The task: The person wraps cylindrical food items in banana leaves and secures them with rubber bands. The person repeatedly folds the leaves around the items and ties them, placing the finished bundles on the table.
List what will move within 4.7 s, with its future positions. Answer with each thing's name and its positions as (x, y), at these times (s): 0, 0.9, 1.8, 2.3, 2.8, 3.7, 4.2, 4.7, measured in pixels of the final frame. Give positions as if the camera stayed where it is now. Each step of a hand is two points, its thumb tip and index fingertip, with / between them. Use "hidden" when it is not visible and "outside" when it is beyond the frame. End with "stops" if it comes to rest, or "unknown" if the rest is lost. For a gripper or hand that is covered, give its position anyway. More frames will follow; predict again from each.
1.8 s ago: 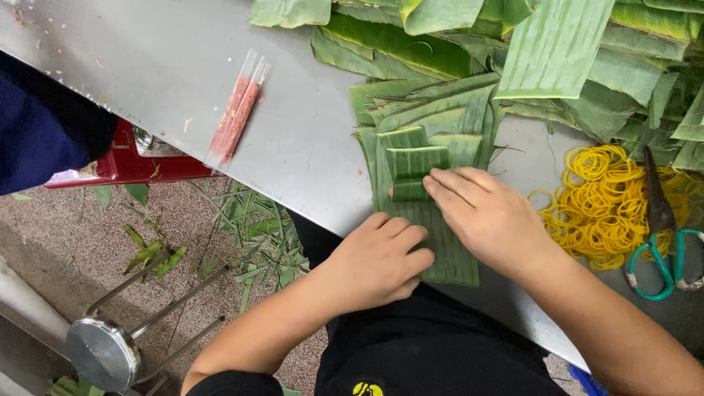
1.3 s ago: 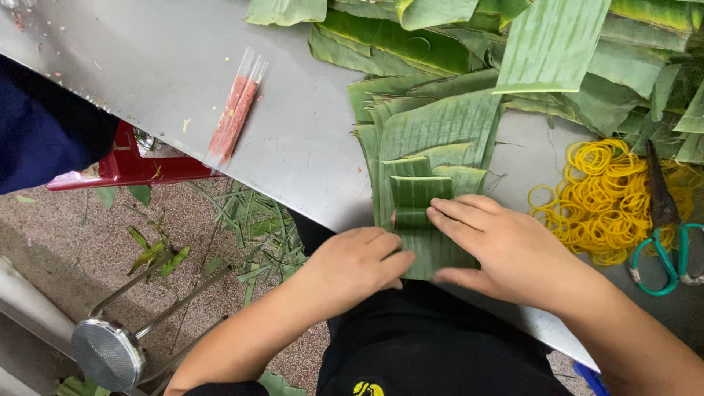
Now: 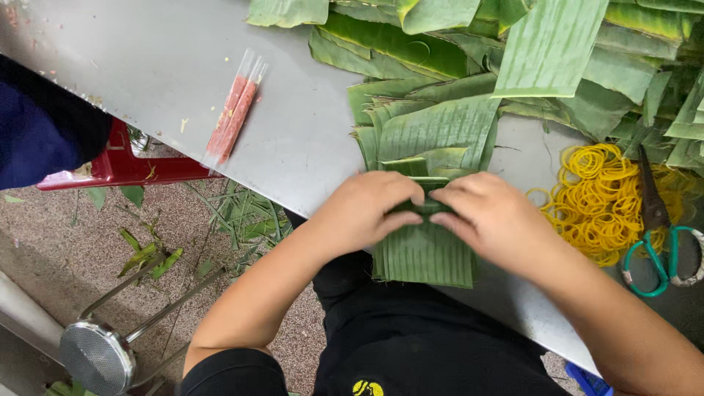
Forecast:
banana leaf roll with yellow streak: (426, 202) (425, 147) (413, 220) (449, 239) (444, 242) (434, 252) (465, 250) (456, 270)
left hand: (419, 223)/(415, 201) (430, 156)/(427, 121) (433, 230)/(424, 199) (430, 293)/(441, 179) (434, 273)/(445, 206) (435, 284)/(441, 193) (443, 252)/(474, 229) (450, 305)/(460, 225)
right hand: (439, 223)/(436, 195) (440, 170)/(439, 140) (441, 231)/(446, 193) (452, 278)/(453, 205) (421, 279)/(423, 248) (427, 315)/(421, 251) (486, 250)/(462, 234) (468, 240)/(442, 228)

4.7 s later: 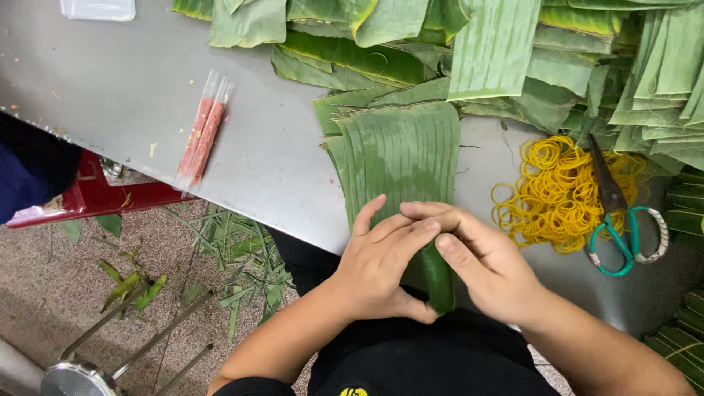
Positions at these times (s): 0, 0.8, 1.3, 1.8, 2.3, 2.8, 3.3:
banana leaf roll with yellow streak: (437, 270) (402, 249) (426, 259) (400, 215) (332, 170) (406, 217) (395, 274)
yellow rubber band: hidden (432, 200) (444, 198) (399, 220) (380, 212) (404, 219) (410, 270)
left hand: (435, 305)/(435, 226) (389, 307)/(425, 196) (422, 301)/(413, 208) (405, 272)/(390, 163) (367, 216)/(321, 137) (421, 259)/(379, 167) (392, 329)/(415, 217)
right hand: (445, 239)/(420, 230) (441, 224)/(435, 221) (491, 201)/(470, 208) (423, 282)/(429, 273) (475, 326)/(425, 292) (431, 253)/(403, 225) (436, 229)/(410, 234)

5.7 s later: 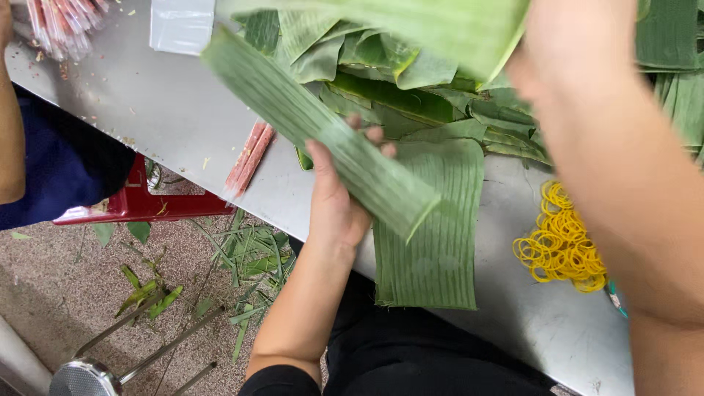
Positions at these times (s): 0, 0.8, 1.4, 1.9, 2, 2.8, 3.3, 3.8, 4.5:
dark green banana leaf wrapper: (324, 134) (342, 137) (418, 174) (419, 265) (422, 277) (426, 222) (430, 221) stops
pink meat stick in plastic sleeve: (254, 158) (254, 158) (254, 158) (254, 158) (254, 158) (271, 155) (410, 243) (428, 250) hidden
large pale banana leaf: (429, 22) (481, 34) (526, 37) (526, 37) (526, 37) hidden hidden hidden hidden
left hand: (307, 146)/(358, 119) (294, 105)/(322, 96) (409, 275)/(445, 239) (422, 225)/(437, 227) (438, 267)/(448, 252) (274, 165)/(264, 156) (390, 242)/(399, 232) (408, 251)/(398, 251) (420, 258)/(420, 231)
right hand: outside (489, 62)/(471, 86) (428, 146)/(397, 142) (431, 314)/(420, 257) (436, 271)/(445, 238) (422, 278)/(398, 255) (446, 263)/(441, 254) (446, 256)/(459, 251) (446, 257)/(444, 232)

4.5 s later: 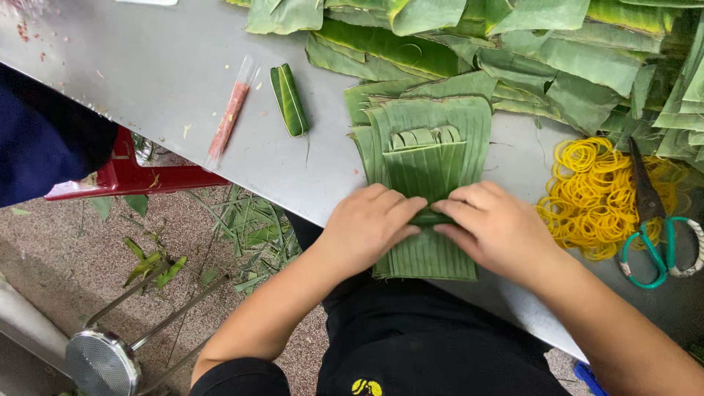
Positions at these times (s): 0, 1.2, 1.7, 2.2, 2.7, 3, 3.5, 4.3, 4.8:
dark green banana leaf wrapper: (426, 192) (426, 208) (428, 212) (433, 203) (427, 172) (426, 141) (423, 202) (441, 237) (436, 245)
left hand: (414, 233)/(414, 204) (417, 279)/(426, 249) (422, 207)/(417, 196) (420, 217)/(418, 195) (420, 188)/(420, 160) (420, 166)/(415, 121) (434, 220)/(433, 174) (424, 278)/(430, 172) (428, 271)/(432, 201)
right hand: (442, 231)/(440, 205) (441, 233)/(437, 206) (440, 230)/(447, 208) (442, 217)/(444, 194) (439, 186)/(439, 161) (439, 165)/(439, 132) (456, 203)/(438, 156) (445, 272)/(443, 203) (427, 278)/(422, 229)

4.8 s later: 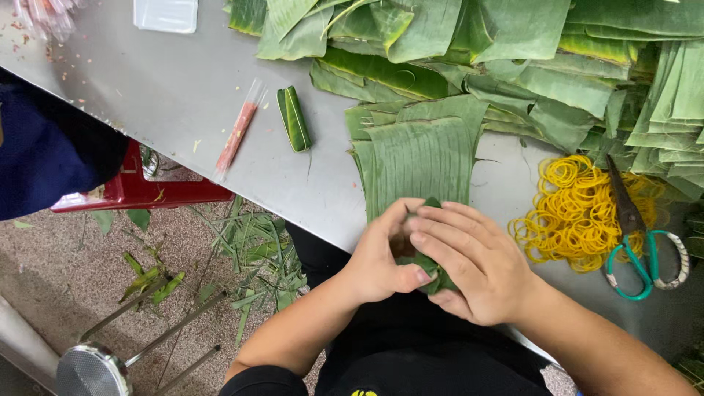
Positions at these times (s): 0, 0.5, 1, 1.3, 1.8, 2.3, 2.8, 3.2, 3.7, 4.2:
dark green banana leaf wrapper: (433, 251) (431, 266) (443, 260) (447, 272) (466, 274) (446, 251) (424, 258) (407, 215) (374, 203) (416, 224)
yellow rubber band: hidden hidden hidden hidden hidden hidden (464, 214) (400, 219) (406, 228) (415, 232)
left hand: (426, 277)/(430, 211) (419, 270)/(459, 264) (430, 302)/(451, 230) (435, 307)/(455, 229) (461, 316)/(471, 234) (449, 299)/(443, 204) (425, 313)/(438, 205) (412, 260)/(403, 172) (392, 241)/(368, 161) (428, 259)/(389, 178)
right hand: (425, 283)/(421, 235) (411, 282)/(409, 248) (460, 241)/(442, 229) (463, 244)/(445, 239) (491, 226)/(459, 232) (590, 188)/(591, 185) (488, 199)/(478, 212) (428, 276)/(433, 272) (511, 304)/(477, 304) (436, 269)/(412, 240)

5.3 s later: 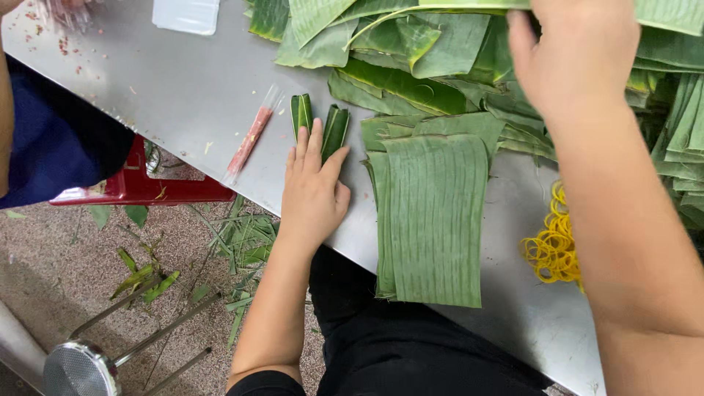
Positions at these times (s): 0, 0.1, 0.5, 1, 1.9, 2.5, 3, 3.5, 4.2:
dark green banana leaf wrapper: (333, 134) (335, 132) (330, 151) stops
large pale banana leaf: (572, 6) (548, 26) (468, 93) (574, 104) (435, 124) (577, 68) (553, 18) stops
banana leaf strip: hidden hidden hidden (309, 150) (337, 132) (131, 201) (457, 172) (429, 263) (438, 218)
left hand: (338, 180)/(345, 140) (344, 179)/(346, 142) (361, 118)/(384, 106) (326, 149)/(328, 156) (381, 175)/(396, 162) (124, 173)/(152, 174) (394, 227)/(403, 211) (441, 236)/(449, 228) (302, 120)/(293, 95)

